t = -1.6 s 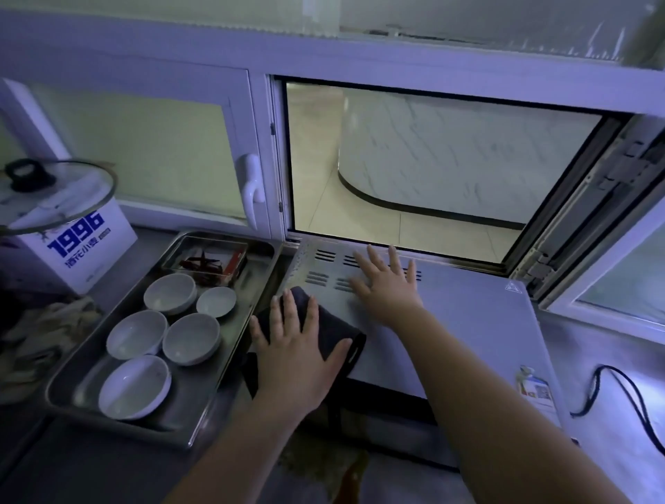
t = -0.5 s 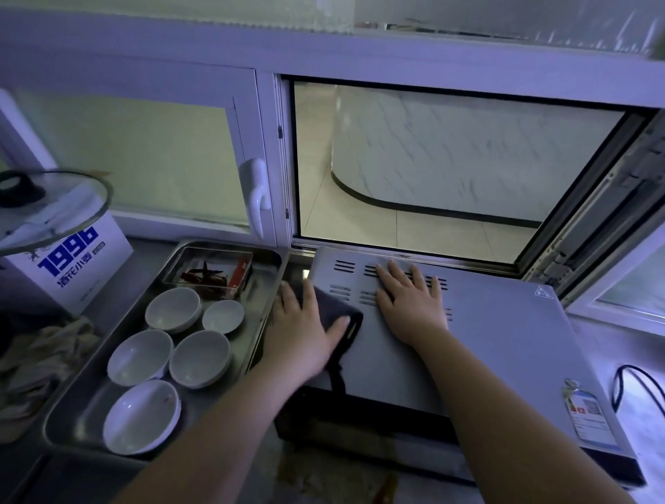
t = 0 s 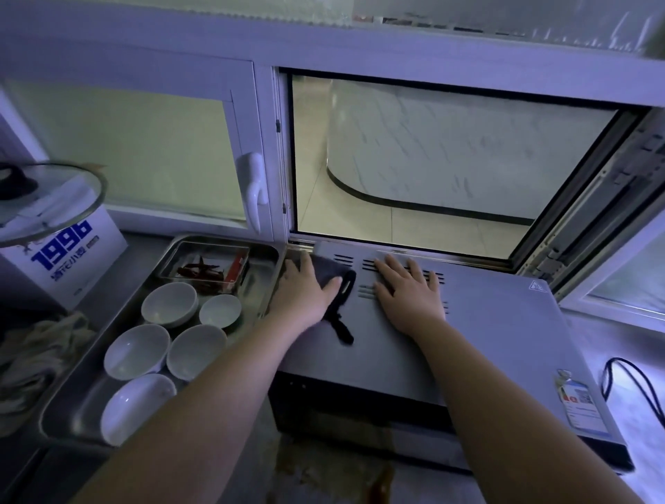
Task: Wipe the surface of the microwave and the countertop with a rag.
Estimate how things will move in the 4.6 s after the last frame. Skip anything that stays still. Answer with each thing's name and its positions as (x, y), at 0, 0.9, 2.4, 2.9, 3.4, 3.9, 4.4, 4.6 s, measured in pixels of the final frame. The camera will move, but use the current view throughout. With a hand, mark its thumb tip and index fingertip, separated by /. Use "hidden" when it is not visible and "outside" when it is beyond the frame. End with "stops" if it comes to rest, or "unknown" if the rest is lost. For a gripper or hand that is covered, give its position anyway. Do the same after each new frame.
dark gray rag: (317, 281) (324, 267) (368, 342) (429, 349) (424, 319) (441, 326) (437, 344) (354, 339)
left hand: (338, 275)/(301, 247) (344, 258)/(306, 234) (402, 357)/(379, 303) (460, 365)/(443, 311) (457, 331)/(435, 284) (477, 339)/(449, 294) (477, 353)/(436, 306) (387, 331)/(345, 296)
right hand: (377, 280)/(377, 256) (377, 280)/(378, 256) (426, 310)/(428, 282) (487, 316)/(484, 290) (490, 316)/(486, 289) stops

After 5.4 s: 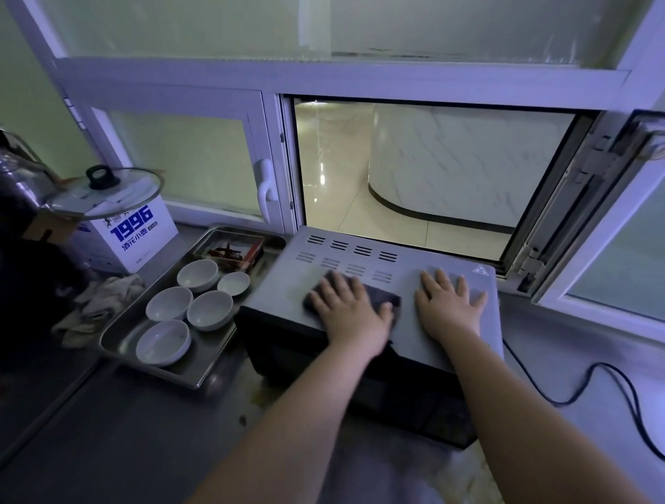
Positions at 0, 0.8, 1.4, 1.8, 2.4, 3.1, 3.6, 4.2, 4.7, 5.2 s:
dark gray rag: (355, 303) (362, 317) (351, 278) (301, 276) (314, 270) (428, 300) (422, 275) (411, 269) (429, 267) (455, 279)
left hand: (383, 301)/(348, 275) (390, 330)/(367, 289) (374, 281)/(353, 253) (322, 279)/(305, 252) (339, 275)/(322, 248) (363, 267)/(369, 250) (376, 270)/(366, 245) (368, 268)/(362, 245) (361, 270)/(355, 243) (345, 260)/(349, 238)
right hand: (422, 288)/(425, 269) (422, 288)/(426, 270) (421, 287)/(426, 269) (420, 287)/(425, 268) (428, 289)/(426, 273) (375, 293)/(382, 265) (399, 263)/(405, 244) (382, 260)/(383, 245) (397, 259)/(400, 242) (424, 265)/(434, 248)

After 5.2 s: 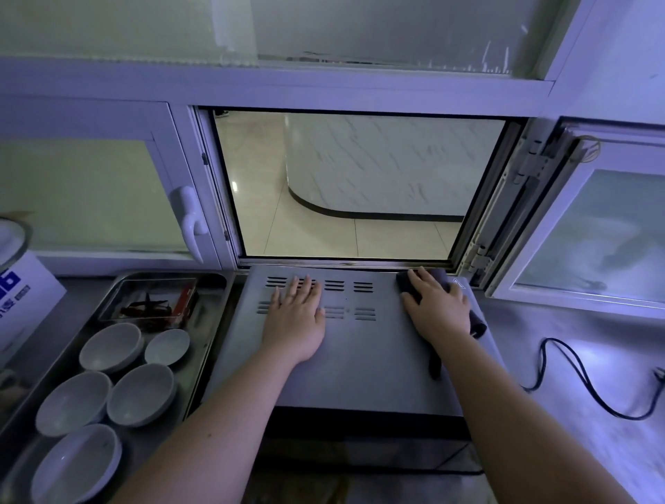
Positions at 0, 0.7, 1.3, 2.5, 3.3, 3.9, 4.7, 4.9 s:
dark gray rag: (441, 301) (383, 283) (371, 292) (408, 346) (491, 365) (522, 367) (499, 328) (470, 316)
left hand: (319, 302)/(316, 274) (309, 299)/(306, 271) (314, 300)/(307, 270) (320, 307)/(324, 284) (409, 362)/(402, 325) (476, 318)/(466, 290) (446, 311)/(442, 284) (475, 313)/(460, 287)
right hand: (407, 292)/(410, 270) (351, 288)/(345, 268) (340, 296)/(332, 276) (373, 346)/(368, 314) (473, 372)/(486, 337) (521, 372)/(521, 348) (498, 326)/(494, 299) (473, 307)/(473, 289)

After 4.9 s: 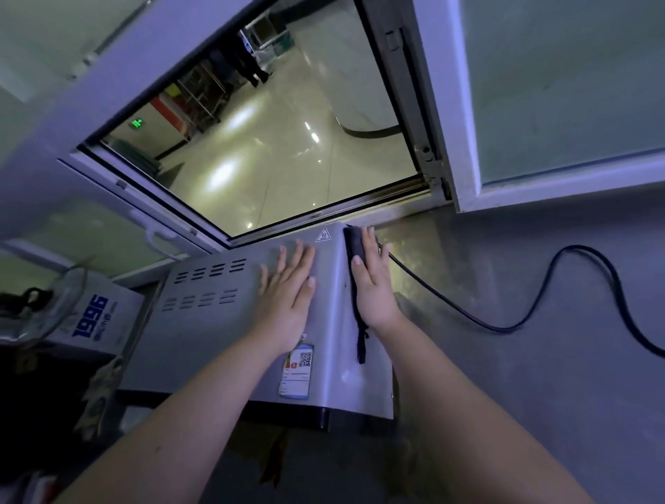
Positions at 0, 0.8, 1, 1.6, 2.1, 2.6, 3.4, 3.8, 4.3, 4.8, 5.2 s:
dark gray rag: (359, 265) (358, 275) (358, 314) (358, 264) (340, 323) (339, 278) (347, 245) (321, 352) (336, 242) (334, 255) (357, 314)
left hand: (311, 275)/(311, 242) (322, 278)/(325, 242) (322, 277)/(325, 241) (320, 278)/(324, 240) (315, 277)/(318, 240) (315, 278)/(316, 242) (305, 272)/(307, 239) (300, 269)/(300, 236) (292, 268)/(288, 234) (292, 267)/(290, 235) (309, 274)/(317, 239)
right hand: (355, 255)/(365, 228) (357, 267)/(360, 237) (356, 322)/(352, 286) (355, 254)/(361, 224) (342, 335)/(337, 296) (341, 275)/(330, 251) (344, 232)/(343, 212) (320, 377)/(306, 342) (326, 243)/(317, 236) (333, 254)/(324, 240) (355, 311)/(363, 277)

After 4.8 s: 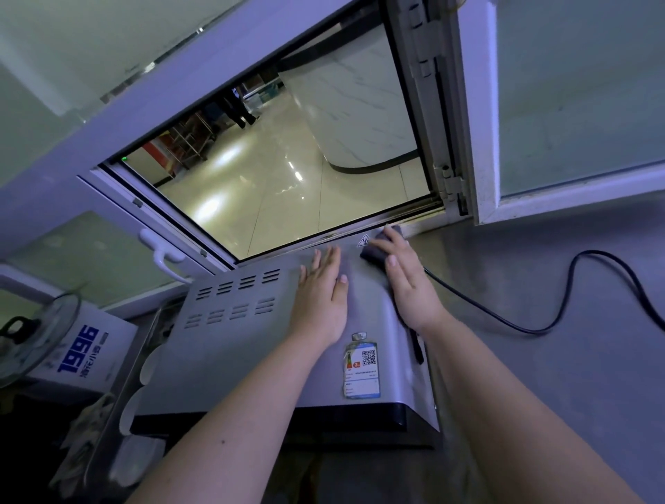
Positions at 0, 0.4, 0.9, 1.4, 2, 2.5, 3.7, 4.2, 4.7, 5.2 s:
dark gray rag: (384, 256) (411, 313) (404, 275) (401, 277) (414, 286) (407, 270) (421, 307) (414, 284) (413, 290) (425, 327)
left hand: (337, 272)/(333, 241) (361, 274)/(363, 243) (369, 271)/(369, 240) (376, 273)/(373, 240) (376, 273)/(373, 240) (376, 271)/(372, 240) (373, 271)/(372, 238) (373, 270)/(371, 237) (374, 271)/(370, 239) (387, 277)/(371, 242)
right hand: (388, 253)/(370, 244) (417, 307)/(410, 279) (409, 262)/(404, 239) (402, 282)/(397, 250) (412, 283)/(405, 259) (402, 271)/(395, 243) (419, 302)/(416, 278) (413, 285)/(403, 259) (416, 292)/(403, 263) (429, 317)/(423, 299)

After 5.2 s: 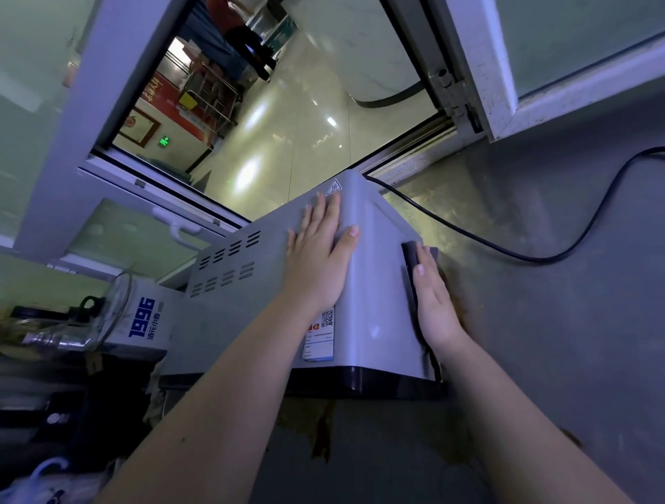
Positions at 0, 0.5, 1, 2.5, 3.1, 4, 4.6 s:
dark gray rag: (418, 275) (409, 293) (421, 267) (421, 257) (366, 183) (322, 273) (326, 291)
left hand: (352, 227)/(335, 188) (358, 252)/(341, 210) (362, 252)/(353, 208) (340, 251)/(324, 213) (322, 250)/(311, 214) (296, 254)/(291, 224) (295, 255)/(291, 224)
right hand: (417, 265)/(418, 243) (401, 300)/(403, 263) (414, 261)/(418, 235) (413, 241)/(417, 223) (359, 169)/(353, 149) (319, 282)/(314, 274) (334, 297)/(321, 295)

